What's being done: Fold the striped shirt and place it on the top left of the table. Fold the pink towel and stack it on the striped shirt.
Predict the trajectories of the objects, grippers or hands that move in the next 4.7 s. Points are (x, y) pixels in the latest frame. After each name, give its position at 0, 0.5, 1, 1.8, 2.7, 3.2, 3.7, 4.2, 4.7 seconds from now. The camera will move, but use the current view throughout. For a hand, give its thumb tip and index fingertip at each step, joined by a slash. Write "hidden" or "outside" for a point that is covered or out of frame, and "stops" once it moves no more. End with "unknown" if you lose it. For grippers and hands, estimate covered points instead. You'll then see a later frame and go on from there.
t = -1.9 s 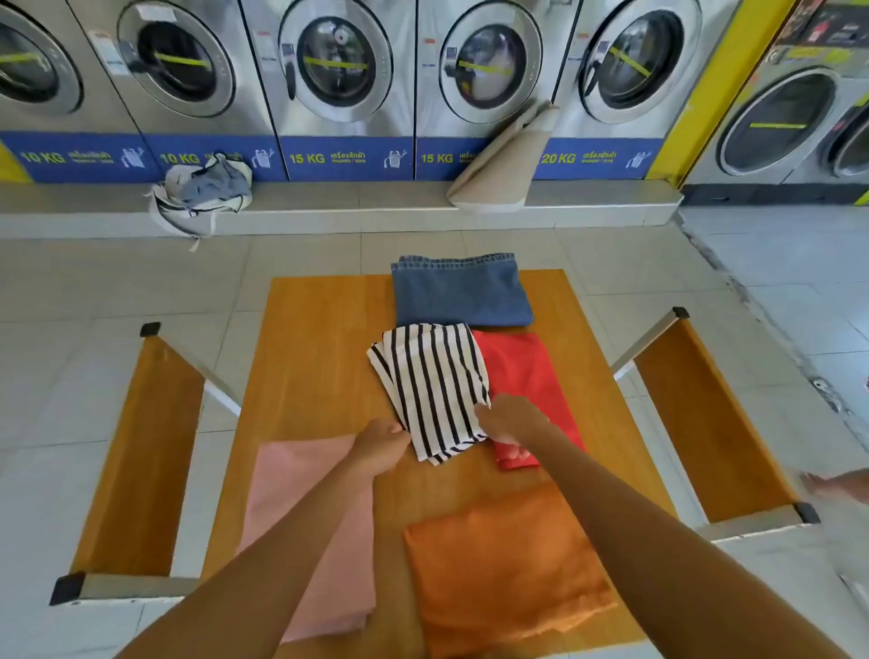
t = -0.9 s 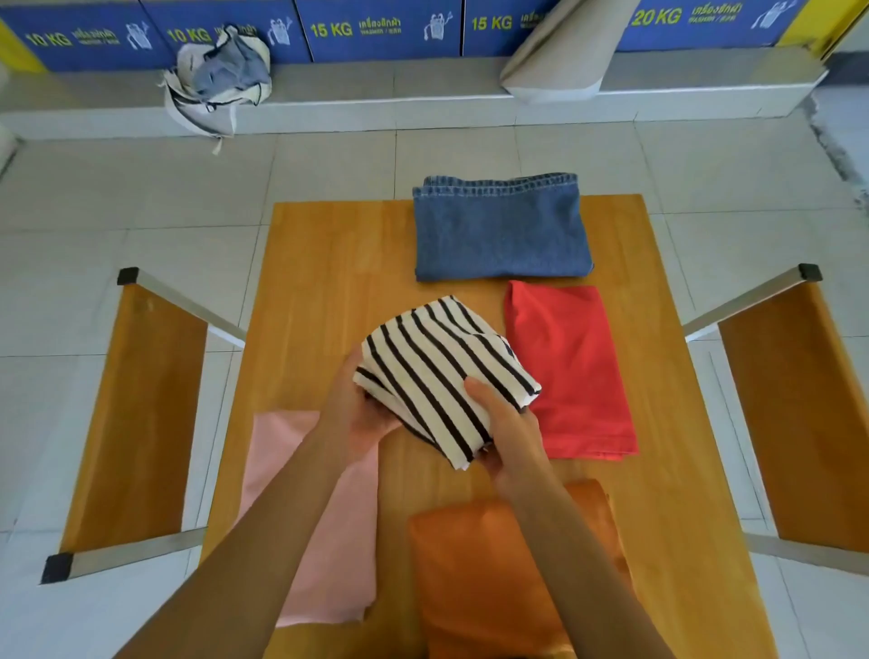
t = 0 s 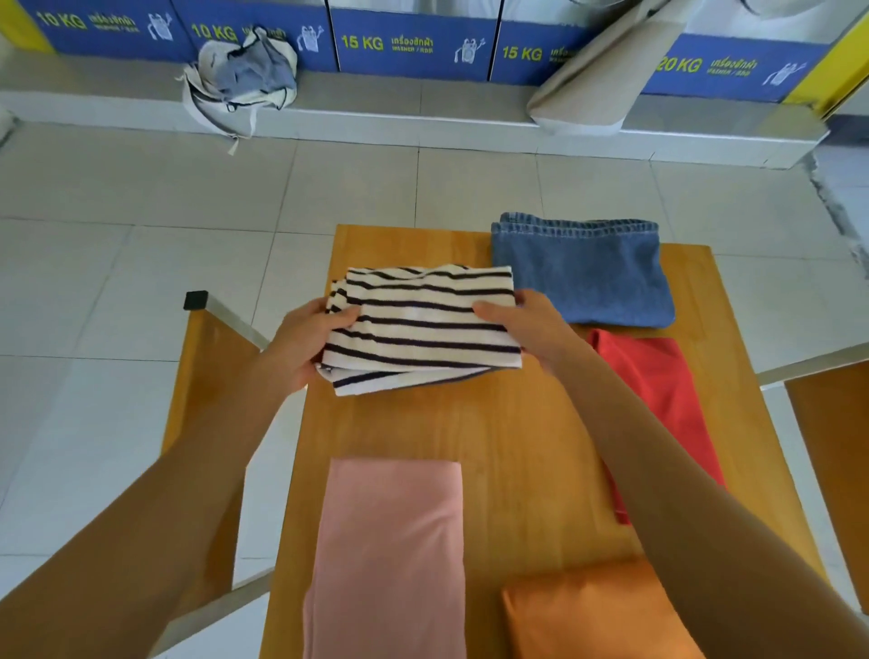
black and white striped shirt: (421, 326) (412, 265) (414, 268) (420, 303) stops
pink towel: (388, 564) (388, 564) (388, 564) (404, 585) (453, 576) (443, 456) (427, 238) (422, 256) (427, 266)
left hand: (364, 312)/(354, 299) (370, 270)/(359, 251) (371, 272)/(355, 253) (319, 573)/(315, 571) (388, 569)/(370, 563) (369, 406)/(354, 413) (361, 197)/(352, 212) (358, 231)/(352, 246) (409, 225)/(410, 207)
right hand: (471, 300)/(484, 295) (485, 284)/(489, 270) (481, 292)/(485, 273) (421, 513)/(448, 501) (495, 533)/(514, 523) (504, 424)/(502, 421) (494, 224)/(486, 253) (491, 246)/(488, 267) (437, 225)/(437, 204)

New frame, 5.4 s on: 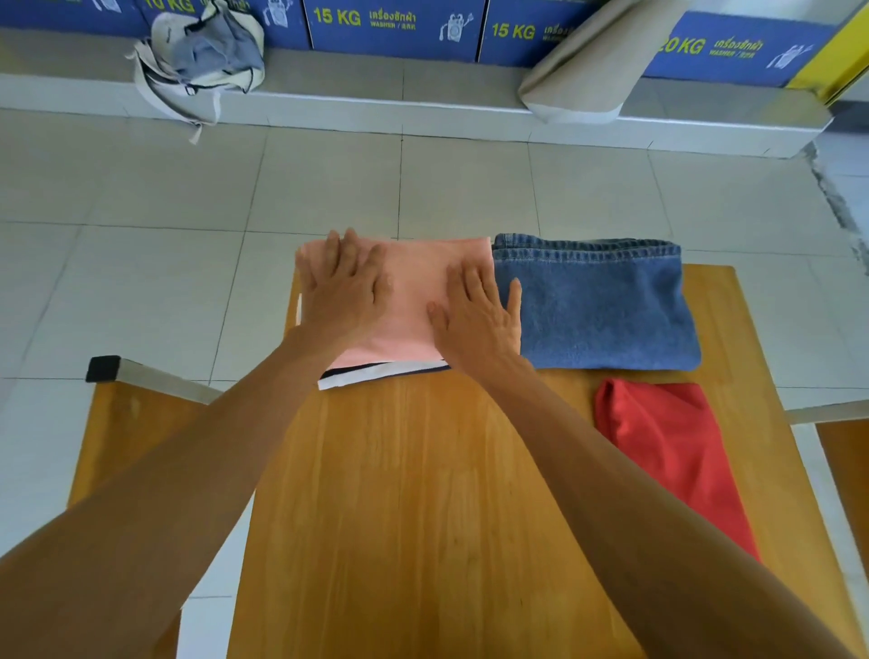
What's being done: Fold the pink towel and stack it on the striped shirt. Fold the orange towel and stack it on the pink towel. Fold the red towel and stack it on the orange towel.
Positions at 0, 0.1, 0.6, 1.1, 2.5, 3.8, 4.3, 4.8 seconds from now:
orange towel: outside outside outside outside (404, 261) (411, 312) stops
red towel: (676, 455) (676, 455) (676, 455) (676, 455) (676, 455) (676, 455) (676, 455) (646, 491)
left hand: (384, 280)/(377, 246) (396, 304)/(389, 265) (532, 628)/(521, 575) outside (303, 184)/(291, 196) (353, 267)/(338, 238) (487, 380)/(477, 345) (573, 503)/(556, 471)
right hand: (440, 306)/(461, 271) (460, 333)/(477, 304) (620, 589)/(636, 549) outside (492, 200)/(517, 210) (466, 271)/(479, 238) (555, 349)/(560, 320) (667, 489)/(720, 473)

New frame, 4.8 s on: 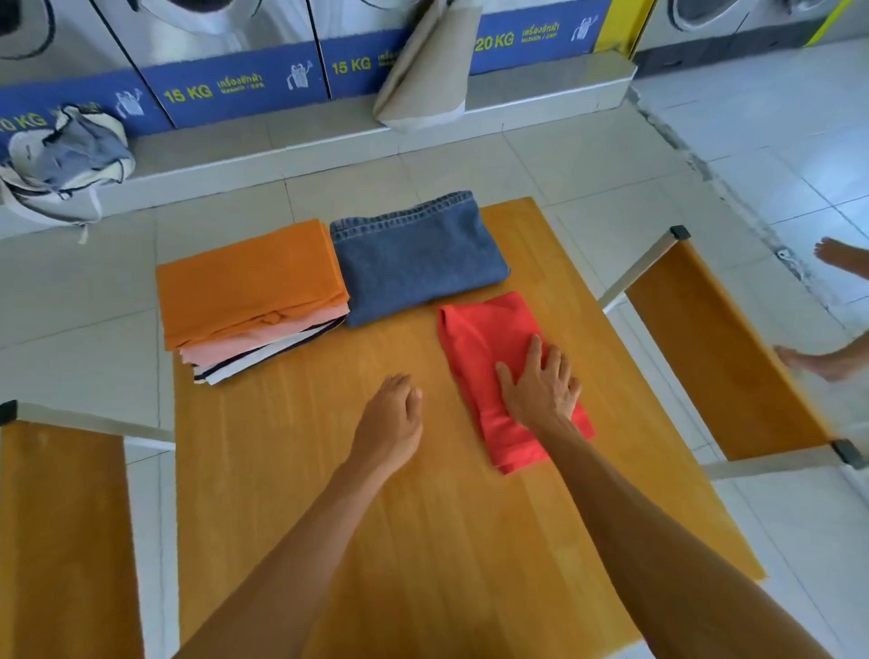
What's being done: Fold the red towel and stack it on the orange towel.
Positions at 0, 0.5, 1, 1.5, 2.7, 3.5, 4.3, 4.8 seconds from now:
red towel: (509, 380) (429, 501) (422, 509) (427, 526) (230, 256) (231, 267) (227, 262) (235, 267)
left hand: (417, 391)/(412, 379) (394, 438)/(382, 405) (373, 518)/(333, 483) (365, 490)/(337, 501) (145, 249)/(167, 283) (136, 250)/(156, 272) (177, 233)/(182, 226) (221, 247)/(211, 226)
right hand: (500, 365)/(540, 342) (426, 493)/(436, 441) (460, 505)/(495, 456) (477, 502)/(510, 520) (286, 198)/(304, 229) (292, 218)/(311, 203) (271, 219)/(279, 215) (285, 210)/(291, 192)

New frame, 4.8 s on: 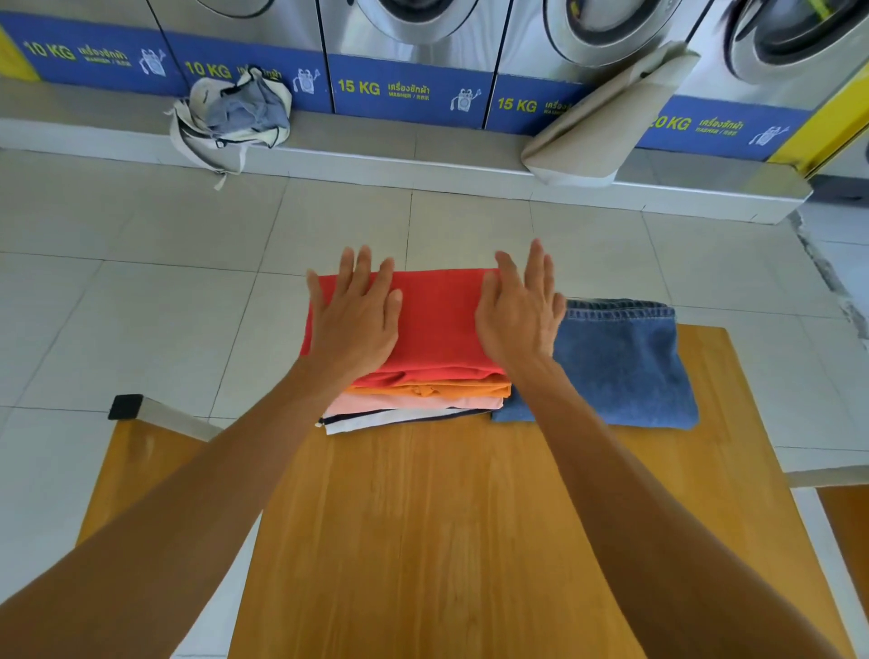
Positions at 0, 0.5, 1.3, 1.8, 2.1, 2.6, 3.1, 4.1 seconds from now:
red towel: (428, 326) (428, 326) (428, 326) (428, 326) (428, 326) (415, 331) (409, 329) (411, 340)
left hand: (402, 295)/(393, 263) (380, 318)/(372, 281) (385, 299)/(382, 275) (411, 310)/(400, 280) (413, 312)/(398, 277) (449, 336)/(438, 290) (446, 371)/(465, 334) (415, 324)/(402, 283)
right hand: (484, 277)/(491, 255) (521, 293)/(542, 277) (427, 288)/(438, 262) (437, 300)/(454, 271) (527, 287)/(537, 292) (493, 373)/(485, 357) (518, 378)/(511, 366) (442, 324)/(460, 283)

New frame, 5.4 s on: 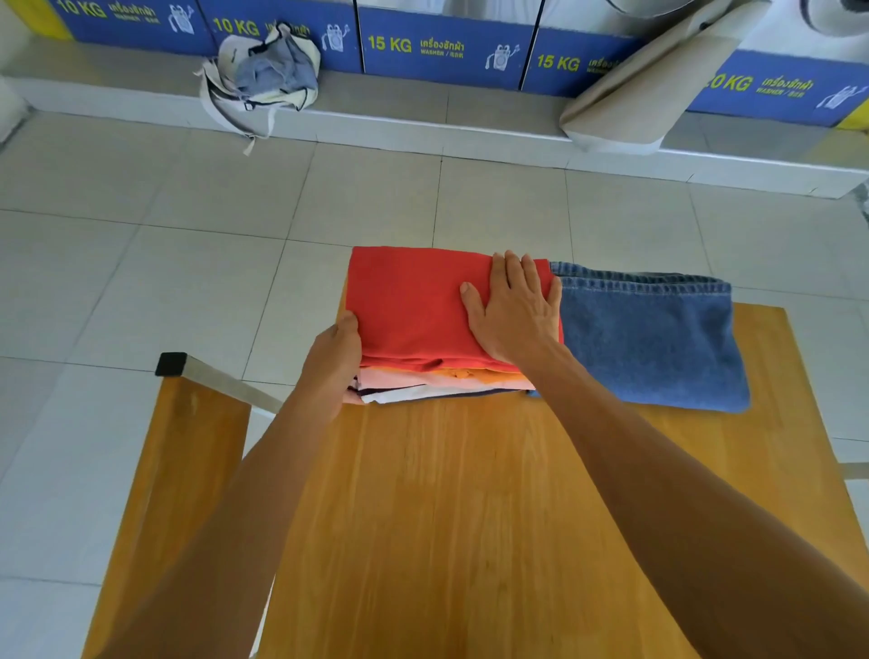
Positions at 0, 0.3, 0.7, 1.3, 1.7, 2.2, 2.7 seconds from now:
black and white striped shirt: (432, 393) (429, 371) (434, 377) stops
pink towel: (428, 380) (429, 359) (421, 356) (433, 372) stops
orange towel: (448, 372) (443, 353) (438, 353) (446, 362) (453, 370) stops
red towel: (445, 308) (446, 291) (441, 286) (448, 289) (446, 306) stops
left hand: (346, 310)/(350, 329) (353, 276)/(357, 298) (375, 231)/(375, 249) (382, 235)/(364, 234) (380, 236)/(369, 207) (435, 279)/(426, 245) (436, 277)/(426, 248)
right hand: (469, 281)/(504, 252) (472, 267)/(505, 242) (474, 267)/(505, 242) (481, 269)/(505, 243) (463, 265)/(475, 231) (466, 279)/(483, 246) (466, 278)/(487, 244)

